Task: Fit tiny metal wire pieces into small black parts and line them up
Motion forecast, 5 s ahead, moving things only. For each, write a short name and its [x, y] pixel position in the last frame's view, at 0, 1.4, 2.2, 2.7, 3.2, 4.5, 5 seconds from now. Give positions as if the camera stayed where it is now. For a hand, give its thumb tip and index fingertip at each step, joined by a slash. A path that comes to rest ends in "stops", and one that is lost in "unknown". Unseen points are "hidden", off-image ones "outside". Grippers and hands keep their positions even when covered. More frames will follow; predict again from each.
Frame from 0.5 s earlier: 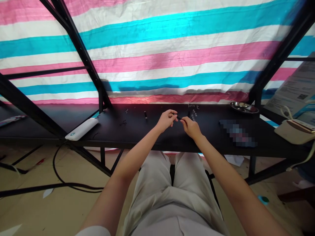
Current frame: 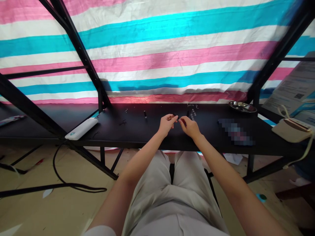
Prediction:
small black part with metal end: [145, 115] [145, 115] [145, 115] [145, 115] [145, 115] [168, 115] [178, 119]
left hand: [179, 116]/[177, 118] [182, 121]/[180, 120] [186, 123]/[186, 122] [187, 122]/[186, 121] [174, 115]/[173, 112] [168, 111]/[168, 114] [178, 116]/[180, 118]
right hand: [180, 121]/[179, 120] [198, 117]/[199, 117] [193, 123]/[194, 124] [193, 123]/[194, 123] [192, 119]/[198, 119] [183, 121]/[183, 121] [181, 123]/[179, 120]

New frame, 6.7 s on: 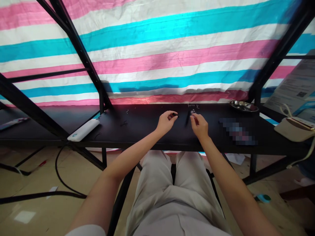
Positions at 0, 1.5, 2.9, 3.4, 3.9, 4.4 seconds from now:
small black part with metal end: [174, 115] hidden hidden hidden [186, 122] [187, 121]
left hand: [177, 117]/[177, 114] [188, 125]/[185, 120] [184, 119]/[184, 118] [185, 119]/[185, 118] [188, 121]/[190, 120] [190, 121]/[189, 121]
right hand: [192, 118]/[190, 115] [194, 124]/[198, 125] [193, 125]/[192, 124] [191, 125]/[191, 125] stops

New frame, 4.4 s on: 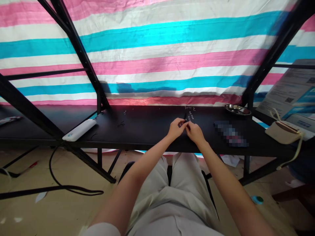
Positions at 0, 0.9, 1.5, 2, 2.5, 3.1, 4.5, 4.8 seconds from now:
small black part with metal end: [184, 123] [144, 116] [144, 116] [144, 116] [143, 116] [147, 117] stops
left hand: [186, 123]/[186, 123] [146, 119]/[145, 120] [147, 119]/[145, 120] [147, 119]/[145, 120] [146, 114]/[141, 113] [136, 113]/[138, 113] [181, 125]/[183, 119] [184, 124]/[186, 119]
right hand: [186, 126]/[186, 127] [181, 127]/[182, 129] [194, 117]/[193, 119] [193, 119]/[193, 121] [195, 118]/[195, 121] [195, 124]/[196, 123] [191, 125]/[192, 125] [191, 125]/[192, 125]

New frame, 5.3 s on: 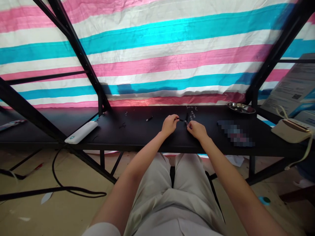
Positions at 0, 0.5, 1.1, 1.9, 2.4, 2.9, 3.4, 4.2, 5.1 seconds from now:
small black part: [181, 121] [181, 121] [182, 122] [184, 125] [184, 126] [184, 125] [183, 125] [173, 125] [153, 117]
tiny metal wire piece: [186, 122] [185, 123] hidden hidden hidden hidden hidden hidden [154, 120]
left hand: [178, 120]/[179, 119] [178, 120]/[179, 119] [180, 123]/[182, 122] [155, 118]/[153, 115] [152, 118]/[150, 117] [152, 120]/[151, 120] [153, 121]/[151, 121] [144, 117]/[144, 115] [142, 118]/[143, 116]
right hand: [189, 127]/[189, 127] [187, 127]/[188, 128] [186, 127]/[187, 128] [183, 128]/[185, 129] [183, 127]/[185, 129] [183, 128]/[185, 129] [183, 128]/[184, 129] [173, 128]/[176, 129] [154, 121]/[155, 121]

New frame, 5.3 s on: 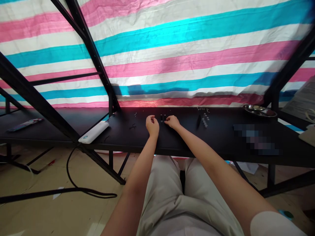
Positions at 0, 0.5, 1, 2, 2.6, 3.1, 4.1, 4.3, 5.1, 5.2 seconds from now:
small black part: hidden hidden hidden [193, 122] [177, 120] [182, 121] [188, 125] stops
tiny metal wire piece: hidden hidden hidden [207, 124] [206, 125] [196, 123] [192, 126] [191, 126] hidden hidden
left hand: [153, 119]/[154, 117] [154, 119]/[155, 117] [177, 123]/[182, 120] [193, 122]/[192, 121] [176, 120]/[176, 119] [179, 121]/[178, 120] [186, 125]/[185, 123] [187, 125]/[186, 123] [189, 128]/[188, 125] [189, 128]/[188, 125]
right hand: [165, 122]/[165, 121] [167, 123]/[168, 121] [215, 117]/[215, 114] [208, 126]/[209, 125] [206, 126]/[208, 126] [197, 125]/[198, 126] [193, 128]/[194, 128] [193, 128]/[194, 128] [191, 129]/[192, 128] [191, 129]/[192, 129]

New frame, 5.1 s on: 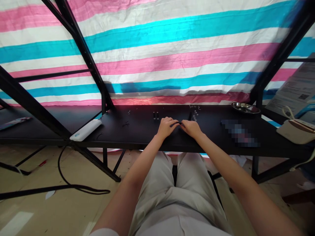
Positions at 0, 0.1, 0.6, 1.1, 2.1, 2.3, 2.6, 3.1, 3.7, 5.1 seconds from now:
small black part: [179, 123] [179, 123] [179, 125] [171, 118] [161, 115] stops
small black part: hidden hidden hidden hidden hidden hidden [189, 118] [191, 118] [177, 119] [181, 120]
tiny metal wire piece: hidden hidden hidden hidden hidden hidden [195, 120] [196, 120] [195, 120] [184, 121]
left hand: [179, 124]/[178, 122] [179, 125]/[178, 122] [180, 126]/[178, 124] [143, 116]/[151, 117] [145, 114]/[153, 117] [155, 115]/[161, 119] [185, 126]/[188, 119] [189, 120]/[191, 114] [176, 120]/[175, 119] [179, 121]/[179, 120]
right hand: [181, 125]/[183, 125] [181, 125]/[182, 125] [181, 125]/[182, 125] [170, 122]/[171, 122] [164, 118]/[165, 116] [182, 112]/[182, 112] [199, 120]/[201, 118] [195, 121]/[198, 120] [194, 121]/[196, 120] [185, 123]/[185, 123]

